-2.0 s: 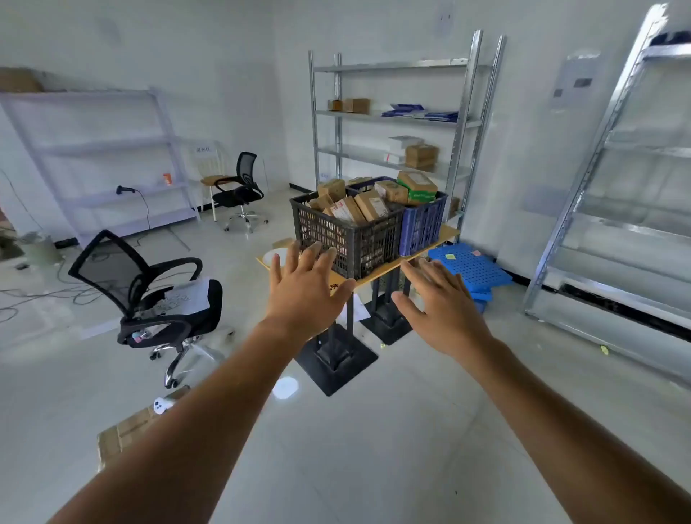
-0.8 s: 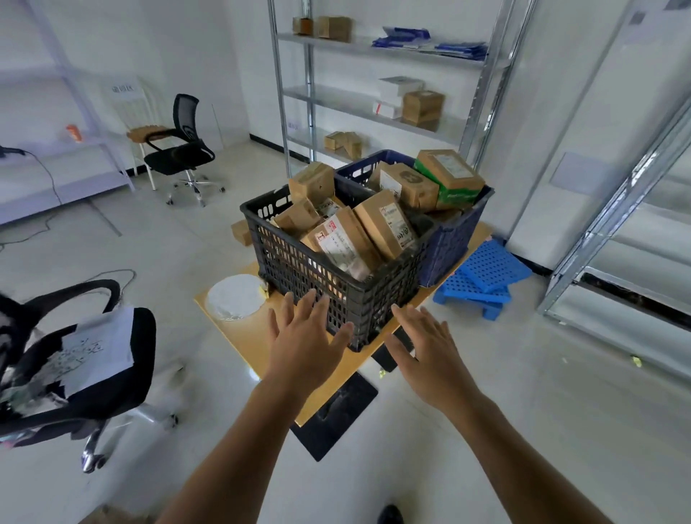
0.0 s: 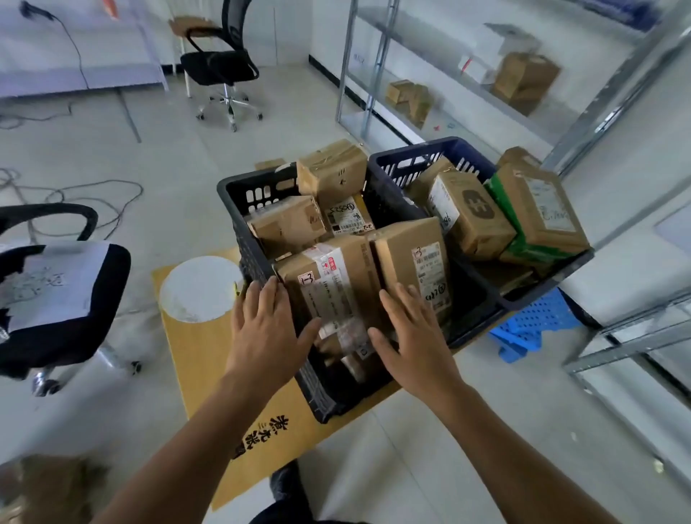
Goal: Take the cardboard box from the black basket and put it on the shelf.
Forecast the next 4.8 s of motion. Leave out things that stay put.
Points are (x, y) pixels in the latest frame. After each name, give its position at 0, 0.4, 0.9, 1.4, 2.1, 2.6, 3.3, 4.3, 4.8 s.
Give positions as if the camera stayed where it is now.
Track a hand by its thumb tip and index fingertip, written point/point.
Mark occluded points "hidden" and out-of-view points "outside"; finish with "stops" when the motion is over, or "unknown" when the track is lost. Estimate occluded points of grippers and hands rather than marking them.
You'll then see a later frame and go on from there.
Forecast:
cardboard box with white and red tape: (329, 292) (329, 292) (343, 289) (341, 293) (385, 258) (368, 249) (490, 298) outside outside
left hand: (317, 313)/(278, 277) (332, 307)/(281, 273) (346, 308)/(302, 276) (335, 304)/(277, 281) (379, 276)/(316, 231) (359, 278)/(300, 236) (419, 288)/(425, 251) outside outside
right hand: (371, 325)/(384, 285) (371, 292)/(379, 256) (369, 290)/(368, 260) (364, 296)/(364, 264) (419, 262)/(404, 226) (403, 278)/(406, 212) (507, 342)/(546, 292) outside outside

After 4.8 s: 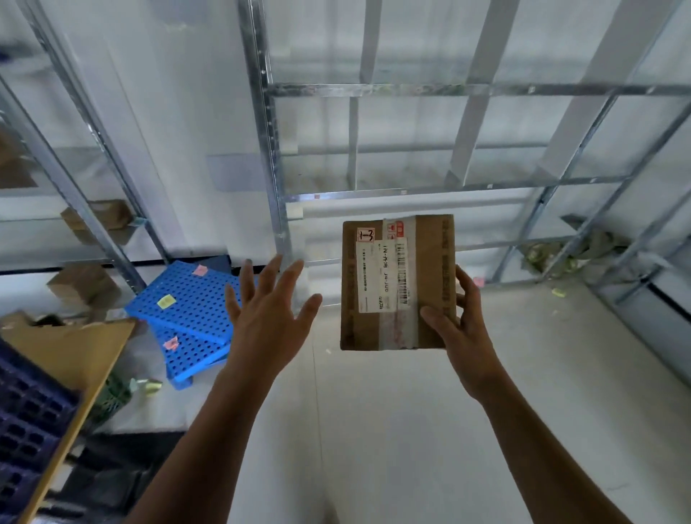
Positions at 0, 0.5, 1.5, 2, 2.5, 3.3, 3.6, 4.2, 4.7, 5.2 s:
cardboard box with white and red tape: (397, 283) (397, 195) (371, 128) (398, 131) (510, 136) (605, 110) (589, 77) (550, 47) (524, 56) (511, 56)
left hand: (316, 295)/(297, 258) (340, 200)/(323, 177) (343, 121)/(326, 108) (361, 130)/(353, 119) (470, 127)/(459, 120) (565, 111)/(553, 100) (568, 76)/(551, 77) (549, 56)/(546, 35) (529, 64)/(524, 48) (517, 63)/(508, 53)
right hand: (425, 307)/(449, 267) (418, 208)/(436, 183) (386, 134)/(396, 117) (409, 137)/(425, 125) (522, 150)/(543, 138) (613, 127)/(633, 114) (598, 95)/(613, 78) (567, 51)/(576, 33) (537, 66)/(545, 41) (527, 70)/(540, 42)

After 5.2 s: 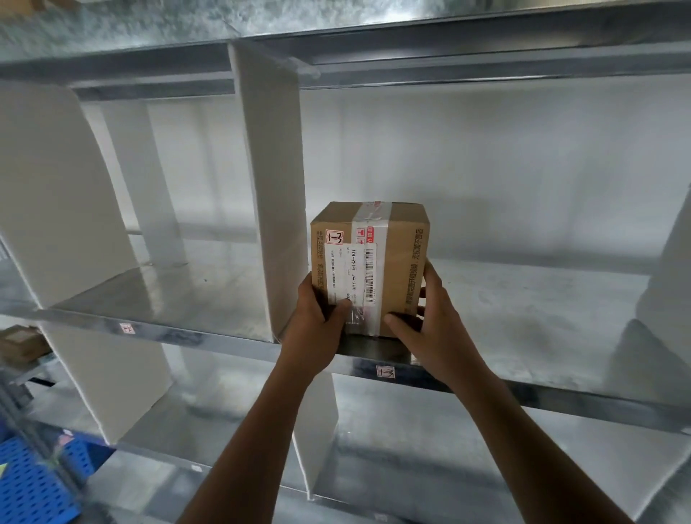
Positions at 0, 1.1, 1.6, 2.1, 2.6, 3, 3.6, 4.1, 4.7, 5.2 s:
cardboard box with white and red tape: (368, 271) (301, 334) hidden hidden hidden hidden hidden hidden hidden hidden
left hand: (344, 300)/(326, 276) outside outside unknown
right hand: (382, 314)/(417, 256) outside outside outside unknown

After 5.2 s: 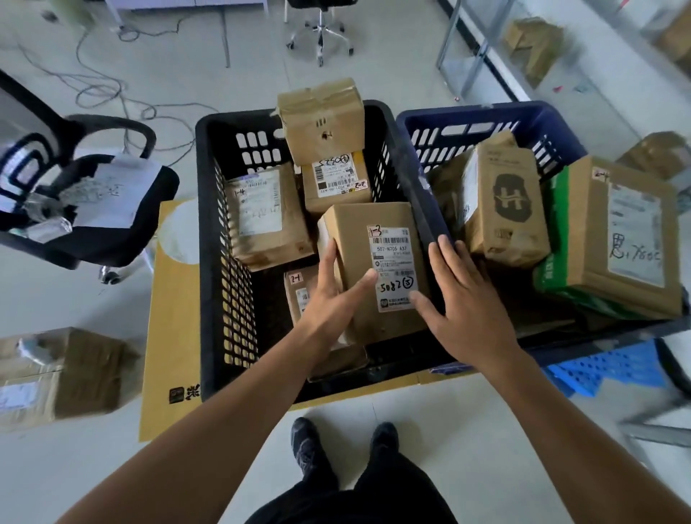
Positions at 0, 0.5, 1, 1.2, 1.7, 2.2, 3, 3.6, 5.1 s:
tall cardboard box with label marked 5082: (375, 271) (379, 276) (384, 274) (379, 270) (404, 344) outside outside hidden hidden
left hand: (374, 275)/(331, 237) (370, 274)/(329, 252) (378, 280)/(320, 228) (366, 282)/(312, 212) (339, 369)/(281, 249) outside/(337, 497) outside unknown
right hand: (414, 290)/(434, 242) (415, 288)/(433, 242) (421, 284)/(436, 241) (426, 280)/(440, 236) (435, 398)/(480, 300) outside unknown

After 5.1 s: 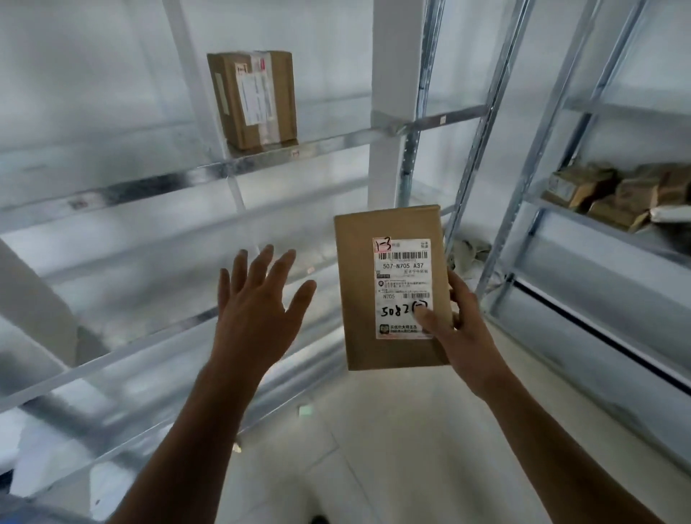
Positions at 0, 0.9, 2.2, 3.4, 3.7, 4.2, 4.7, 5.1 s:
cardboard box with white and red tape: (254, 101) (254, 101) (254, 101) (239, 116) (234, 119) (226, 124) (226, 124) hidden
tall cardboard box with label marked 5082: (393, 287) (357, 127) (335, 81) (342, 76) (343, 76) (359, 58) hidden hidden
left hand: (309, 283)/(290, 249) (341, 143)/(313, 112) (344, 106)/(308, 80) (294, 56)/(266, 52) (290, 56)/(267, 53) (290, 64)/(263, 39) (268, 254)/(225, 258) (228, 480)/outside
right hand: (417, 308)/(437, 263) (372, 131)/(388, 107) (344, 105)/(352, 79) (311, 41)/(307, 42) (311, 42)/(307, 41) (314, 64)/(297, 47) (275, 228)/(239, 231) (224, 434)/(175, 439)

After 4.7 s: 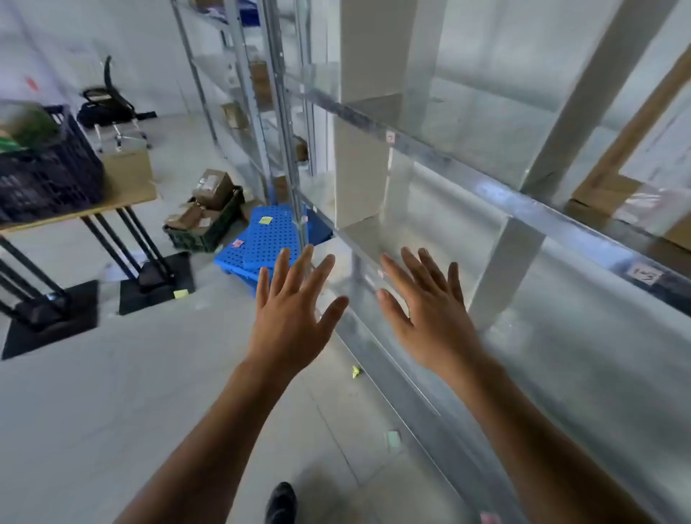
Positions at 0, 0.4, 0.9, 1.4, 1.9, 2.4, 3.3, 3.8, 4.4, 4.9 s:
left hand: (345, 296)/(331, 256) (153, 334)/(141, 303) (5, 346)/outside outside outside outside outside outside outside outside
right hand: (384, 290)/(384, 256) (194, 323)/(202, 292) (54, 326)/(64, 304) outside outside outside outside outside outside outside

